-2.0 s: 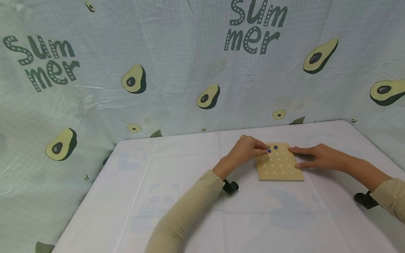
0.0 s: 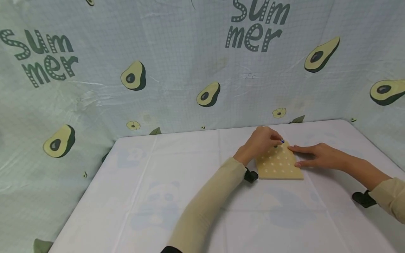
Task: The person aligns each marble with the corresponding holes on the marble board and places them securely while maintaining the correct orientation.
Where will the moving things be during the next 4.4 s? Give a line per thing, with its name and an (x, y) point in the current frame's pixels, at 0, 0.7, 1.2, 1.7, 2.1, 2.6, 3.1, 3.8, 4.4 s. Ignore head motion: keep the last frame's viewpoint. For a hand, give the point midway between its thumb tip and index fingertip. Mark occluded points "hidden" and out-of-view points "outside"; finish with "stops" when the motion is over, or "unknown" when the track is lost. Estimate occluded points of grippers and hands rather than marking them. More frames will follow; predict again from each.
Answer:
left hand: (279, 142) (279, 145) (279, 146) (278, 146) (252, 132) (233, 149) (233, 156) stops

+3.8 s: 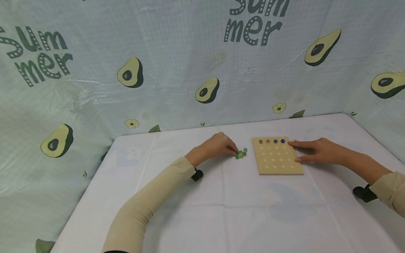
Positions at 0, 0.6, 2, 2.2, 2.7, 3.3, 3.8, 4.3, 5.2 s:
dark green glass marble: (237, 153) (237, 152) (241, 147) (241, 147) (244, 147) (249, 148) (251, 146) (252, 147) (258, 145)
left hand: (234, 154) (234, 154) (237, 149) (238, 148) (241, 148) (246, 148) (247, 147) (248, 147) (254, 145)

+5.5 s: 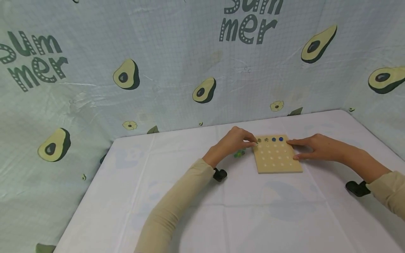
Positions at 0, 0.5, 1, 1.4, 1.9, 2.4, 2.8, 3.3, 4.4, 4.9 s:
green swirl glass marble: (244, 149) (244, 149) (244, 149) (244, 149) (244, 149) (244, 149) (244, 149) (244, 149) (244, 142) (243, 135)
left hand: (254, 144) (257, 145) (257, 145) (256, 146) (257, 146) (257, 146) (245, 144) (239, 147) (241, 144) (241, 136)

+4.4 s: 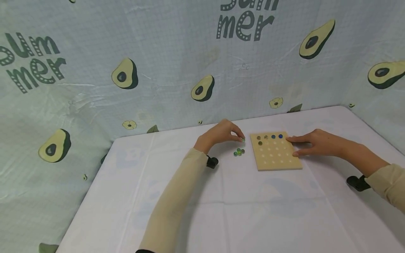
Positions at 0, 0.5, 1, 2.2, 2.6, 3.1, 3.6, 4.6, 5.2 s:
green swirl glass marble: (244, 139) (243, 132) (242, 131) (252, 132) (255, 133) (260, 134) (263, 134) (269, 140) (268, 139)
left hand: (241, 141) (240, 133) (240, 131) (250, 133) (253, 133) (256, 135) (260, 135) (266, 141) (265, 138)

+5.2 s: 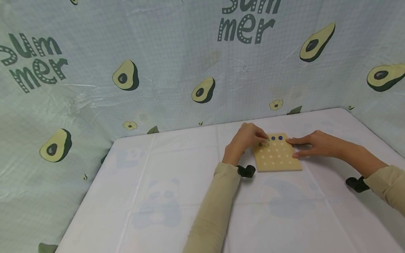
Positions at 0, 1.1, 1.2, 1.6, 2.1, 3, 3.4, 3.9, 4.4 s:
left hand: (265, 140) (265, 144) (266, 145) (265, 144) (249, 137) (232, 156) (233, 157) (231, 158) (227, 152)

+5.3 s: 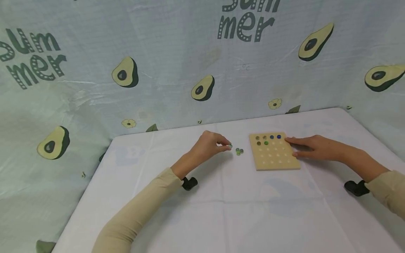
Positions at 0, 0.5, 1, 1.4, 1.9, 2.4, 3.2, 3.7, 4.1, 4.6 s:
clear green glass marble: (230, 146) (240, 146) (247, 145) (252, 144) (259, 144) (264, 141) (275, 137) (275, 138) (274, 140) (274, 142)
left hand: (228, 147) (237, 147) (244, 146) (249, 145) (256, 144) (262, 142) (272, 139) stops

